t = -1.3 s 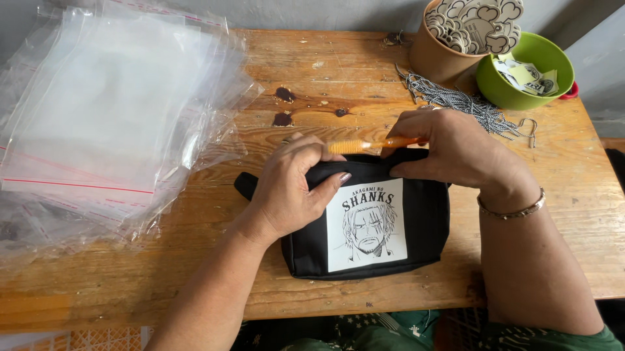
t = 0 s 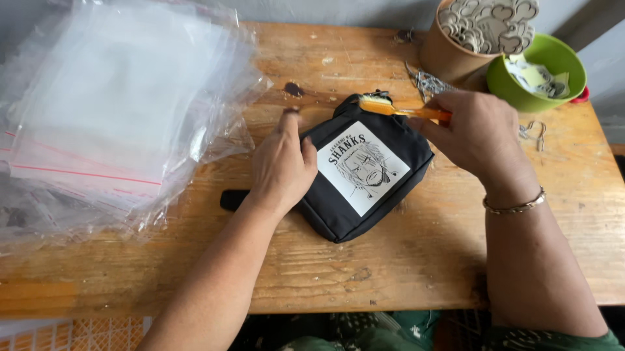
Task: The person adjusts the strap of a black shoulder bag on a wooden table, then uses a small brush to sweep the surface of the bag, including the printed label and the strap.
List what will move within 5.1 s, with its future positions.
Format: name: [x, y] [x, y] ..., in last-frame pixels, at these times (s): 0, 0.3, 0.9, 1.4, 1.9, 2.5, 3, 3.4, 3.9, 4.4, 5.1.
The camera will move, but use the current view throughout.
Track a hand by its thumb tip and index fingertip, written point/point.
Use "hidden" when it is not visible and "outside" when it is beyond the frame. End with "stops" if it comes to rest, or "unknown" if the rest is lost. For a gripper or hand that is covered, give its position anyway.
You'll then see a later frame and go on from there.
black shoulder bag with white printed label: [359, 171] [355, 162] [351, 156] [350, 151] [349, 151] [354, 149] [354, 148] [355, 150] [352, 147] [350, 143] [342, 147]
orange toothbrush: [410, 112] [377, 126] [350, 157] [344, 149] [341, 157] [391, 102] [386, 102] [404, 100] [389, 107] [400, 109] [368, 108]
left hand: [305, 138]/[301, 125] [303, 140]/[300, 130] [322, 165]/[301, 118] [321, 170]/[296, 112] [322, 173]/[294, 115] [320, 172]/[292, 117] [320, 170]/[297, 120] [322, 173]/[299, 122] [322, 173]/[299, 116] [331, 179]/[315, 136] [337, 145]/[315, 116]
right hand: [413, 121]/[431, 117] [396, 132]/[392, 125] [368, 161]/[360, 155] [362, 153]/[355, 144] [356, 156]/[351, 151] [403, 107]/[405, 102] [403, 109]/[403, 103] [420, 108]/[422, 101] [412, 112]/[406, 107] [418, 113]/[418, 106] [383, 121]/[374, 107]

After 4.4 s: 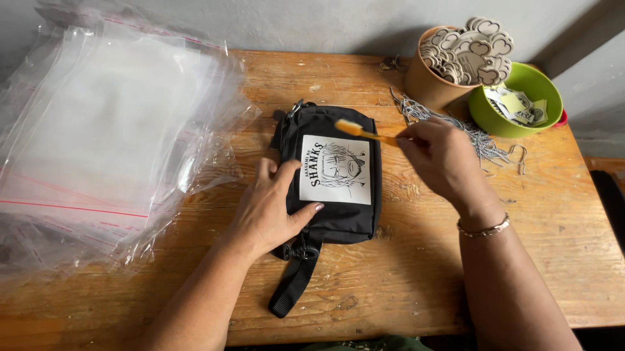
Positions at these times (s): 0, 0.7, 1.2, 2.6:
orange toothbrush: [381, 138] [350, 138] [410, 122] [389, 126]
left hand: [314, 208]/[299, 166] [320, 175]/[298, 145] stops
right hand: [398, 143]/[398, 135] [364, 150]/[356, 136] [427, 135]/[422, 126] [404, 141]/[398, 130]

